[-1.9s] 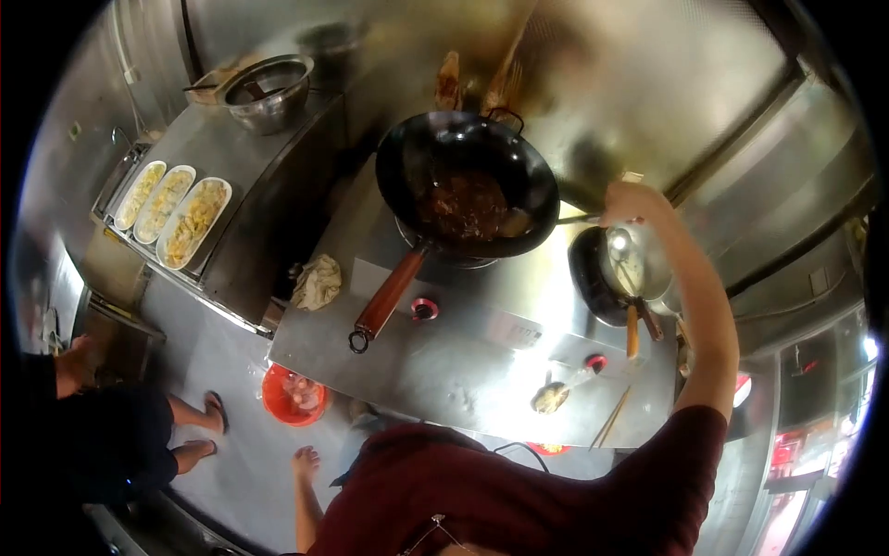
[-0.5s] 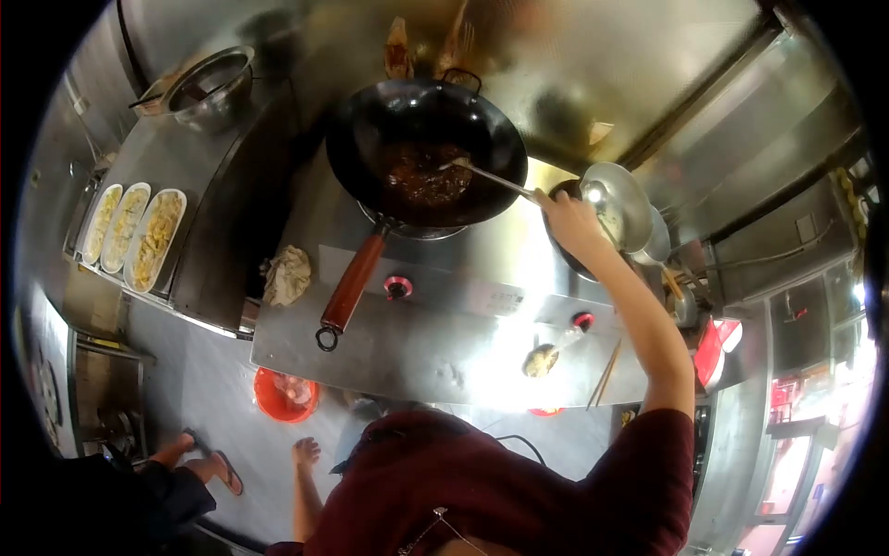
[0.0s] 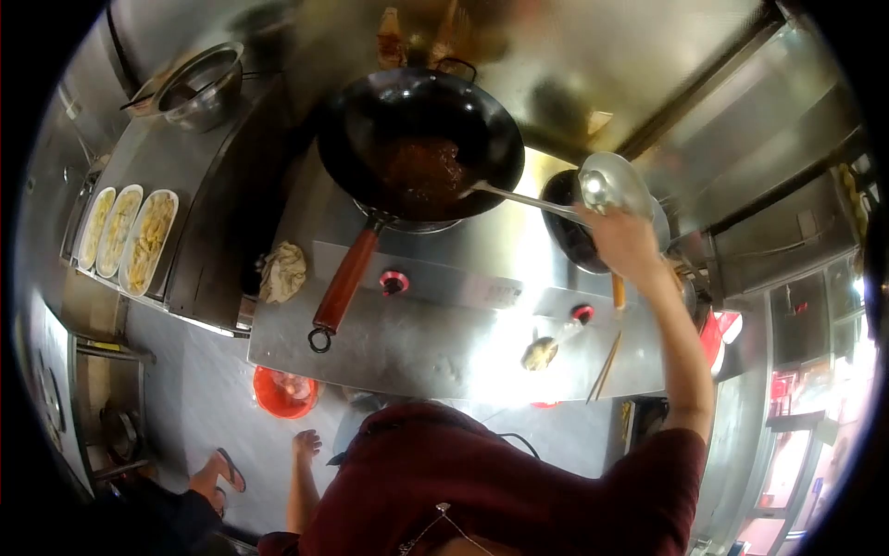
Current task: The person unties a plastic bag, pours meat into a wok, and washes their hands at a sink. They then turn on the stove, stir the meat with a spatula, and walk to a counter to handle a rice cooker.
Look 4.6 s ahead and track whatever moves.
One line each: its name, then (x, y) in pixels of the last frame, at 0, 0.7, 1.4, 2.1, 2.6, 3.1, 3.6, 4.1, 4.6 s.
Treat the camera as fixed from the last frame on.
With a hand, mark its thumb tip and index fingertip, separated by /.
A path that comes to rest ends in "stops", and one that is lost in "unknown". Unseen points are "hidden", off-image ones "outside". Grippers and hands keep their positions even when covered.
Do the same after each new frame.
long metal spatula: (528, 200) (477, 178) (474, 161) (499, 181) (514, 170) (501, 199) stops
small knotted plastic bag of spices: (540, 353) (540, 353) (540, 353) (540, 353) (540, 353) (540, 353) (545, 357) (585, 372) (647, 357)
left hand: (311, 431)/(315, 432) (309, 439)/(313, 439) (305, 430)/(309, 429) (306, 426)/(310, 426) (309, 425)/(313, 426) (309, 420)/(311, 421) (337, 417)/(336, 419) (340, 467)/(341, 469) (382, 515)/(386, 513)
right hand: (605, 229)/(582, 207) (542, 215)/(525, 194) (525, 193)/(519, 174) (540, 209)/(528, 187) (581, 225)/(572, 200) (544, 232)/(546, 211) (553, 339)/(560, 336) (602, 364)/(594, 360) (652, 343)/(649, 347)

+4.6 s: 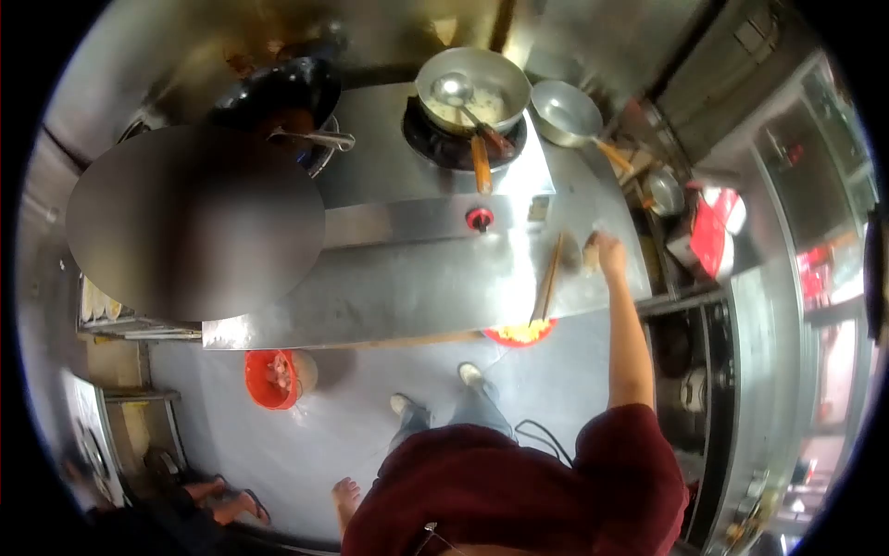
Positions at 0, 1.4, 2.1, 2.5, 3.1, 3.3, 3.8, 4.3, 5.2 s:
left hand: (346, 482)/(351, 480) (513, 549)/(516, 546) outside unknown
right hand: (598, 236)/(600, 243) outside outside outside unknown

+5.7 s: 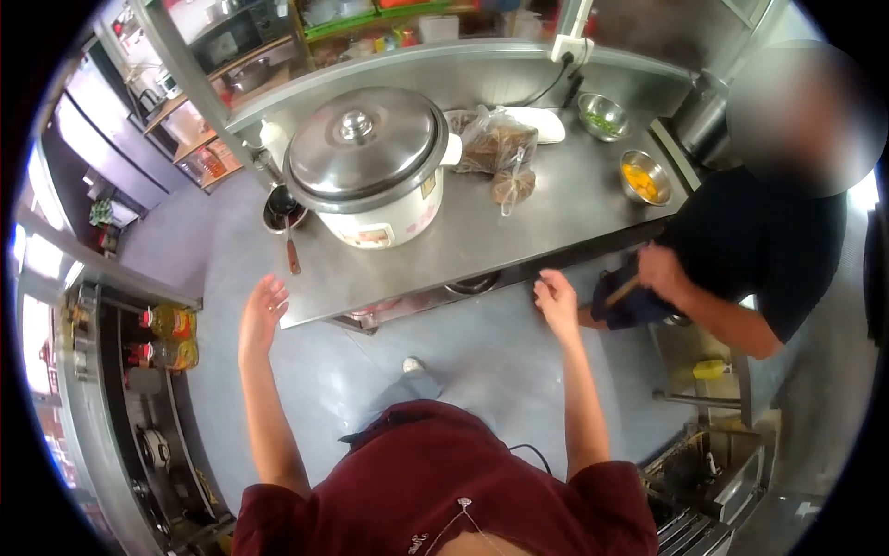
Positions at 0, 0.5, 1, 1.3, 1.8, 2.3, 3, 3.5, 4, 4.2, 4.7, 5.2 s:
left hand: (262, 281)/(273, 276) (269, 249)/(280, 248) (275, 279)/(282, 280) (276, 298)/(282, 292) unknown
right hand: (539, 283)/(541, 275) (537, 171)/(541, 168) (561, 65)/(574, 65) (562, 57)/(561, 60) unknown

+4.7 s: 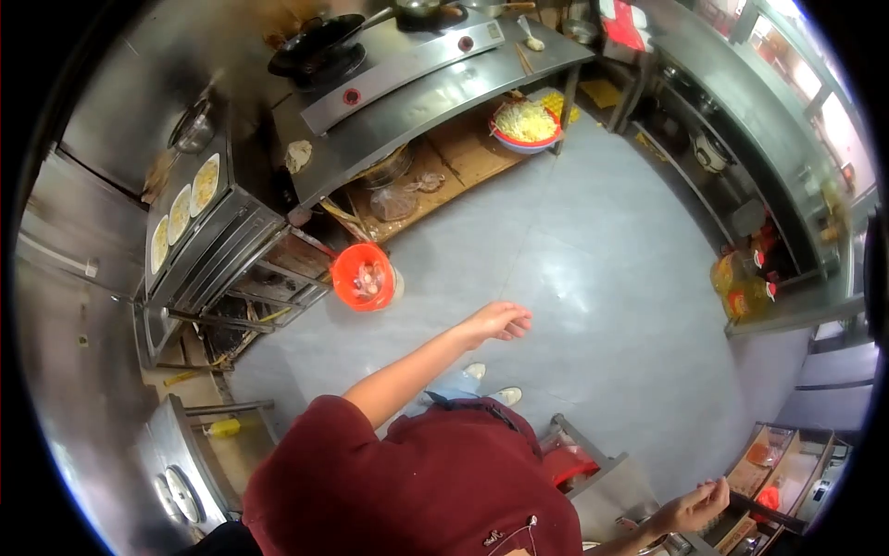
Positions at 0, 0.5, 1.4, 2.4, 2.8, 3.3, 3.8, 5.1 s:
long metal spatula: (364, 24) (364, 24) (364, 24) (364, 24) (364, 24) hidden hidden (343, 19)
left hand: (524, 311)/(529, 317) (526, 309)/(531, 316) (531, 308)/(536, 315) (532, 310)/(538, 317) (557, 313)/(562, 320) (531, 208)/(538, 217) (495, 156)/(502, 164) (330, 137)/(336, 137)
right hand: (714, 488)/(726, 478) (713, 476)/(725, 465) (703, 476)/(716, 464) (704, 445)/(713, 435) (708, 438)/(717, 428) (690, 263)/(693, 249) (639, 146)/(635, 135) outside

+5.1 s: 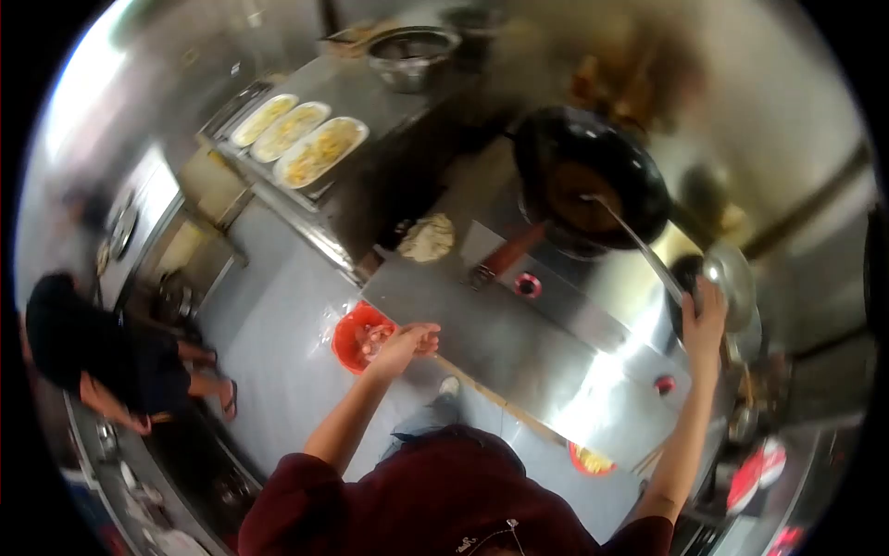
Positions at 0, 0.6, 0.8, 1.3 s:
left hand: (426, 330)/(434, 330) (392, 506)/(400, 507) (411, 542)/(418, 541) outside
right hand: (690, 297)/(700, 280) (659, 253)/(665, 231) (619, 291)/(619, 268) (287, 543)/(271, 538)

